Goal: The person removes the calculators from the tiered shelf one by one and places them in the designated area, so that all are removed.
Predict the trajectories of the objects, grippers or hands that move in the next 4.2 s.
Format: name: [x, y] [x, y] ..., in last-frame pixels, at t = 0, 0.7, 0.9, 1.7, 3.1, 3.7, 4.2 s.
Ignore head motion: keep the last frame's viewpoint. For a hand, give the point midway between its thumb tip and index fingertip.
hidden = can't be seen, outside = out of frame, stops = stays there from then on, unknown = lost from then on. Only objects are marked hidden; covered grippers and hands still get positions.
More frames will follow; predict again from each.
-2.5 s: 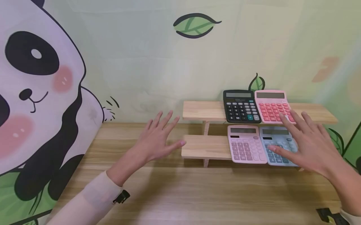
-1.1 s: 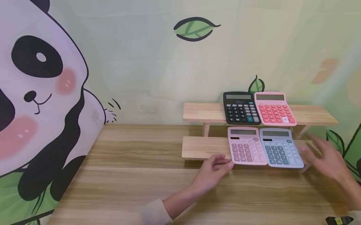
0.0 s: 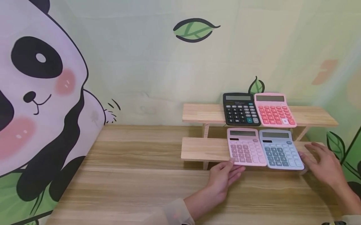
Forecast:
pale pink calculator: [246, 147] [244, 154] [245, 154] [218, 159] [133, 134] [128, 141] [128, 141]
left hand: [229, 156] [225, 160] [226, 160] [198, 159] [124, 137] [119, 143] [118, 142]

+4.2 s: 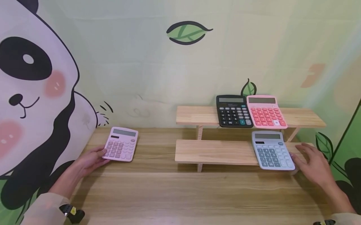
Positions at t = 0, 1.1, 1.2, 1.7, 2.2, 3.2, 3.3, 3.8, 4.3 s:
left hand: [110, 146] [109, 148] [109, 148] [109, 149] [115, 138] [184, 124] [186, 125] [198, 121] [215, 125]

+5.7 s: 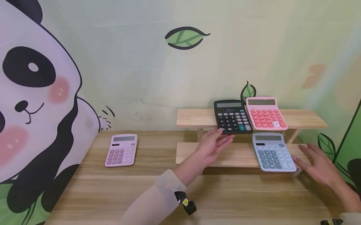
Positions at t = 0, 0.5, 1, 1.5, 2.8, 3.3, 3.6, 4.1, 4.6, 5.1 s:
black calculator: [232, 117] [232, 120] [230, 122] [215, 125] [146, 128] [153, 140] [153, 145] [152, 147] stops
left hand: [219, 126] [217, 126] [213, 127] [197, 128] [136, 133] [143, 143] [142, 147] [142, 150] stops

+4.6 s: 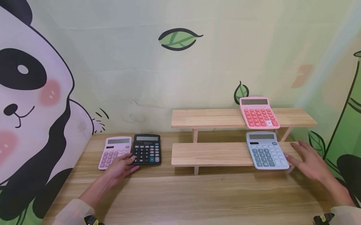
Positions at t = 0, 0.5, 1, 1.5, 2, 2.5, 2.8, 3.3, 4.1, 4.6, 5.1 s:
left hand: [136, 152] [135, 152] [136, 153] [136, 154] [141, 147] [168, 139] [184, 131] [206, 121] [228, 117] [239, 125] [244, 125]

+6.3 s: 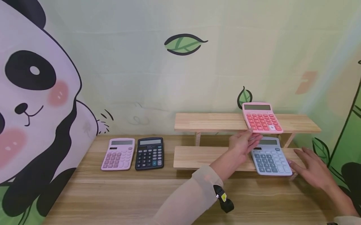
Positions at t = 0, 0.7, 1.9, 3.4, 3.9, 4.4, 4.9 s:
pink calculator with coral keys: [262, 118] [263, 123] [241, 128] [157, 144] [126, 150] [114, 167] [112, 175]
left hand: [245, 127] [248, 132] [223, 132] [143, 143] [115, 149] [104, 166] [102, 174]

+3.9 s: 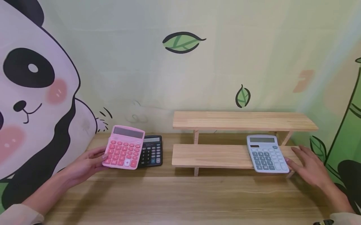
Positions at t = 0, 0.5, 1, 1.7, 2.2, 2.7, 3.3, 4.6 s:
pink calculator with coral keys: [124, 148] [113, 164] [111, 173] [109, 176] [108, 176] stops
left hand: [113, 147] [103, 164] [101, 171] [100, 174] [100, 175] unknown

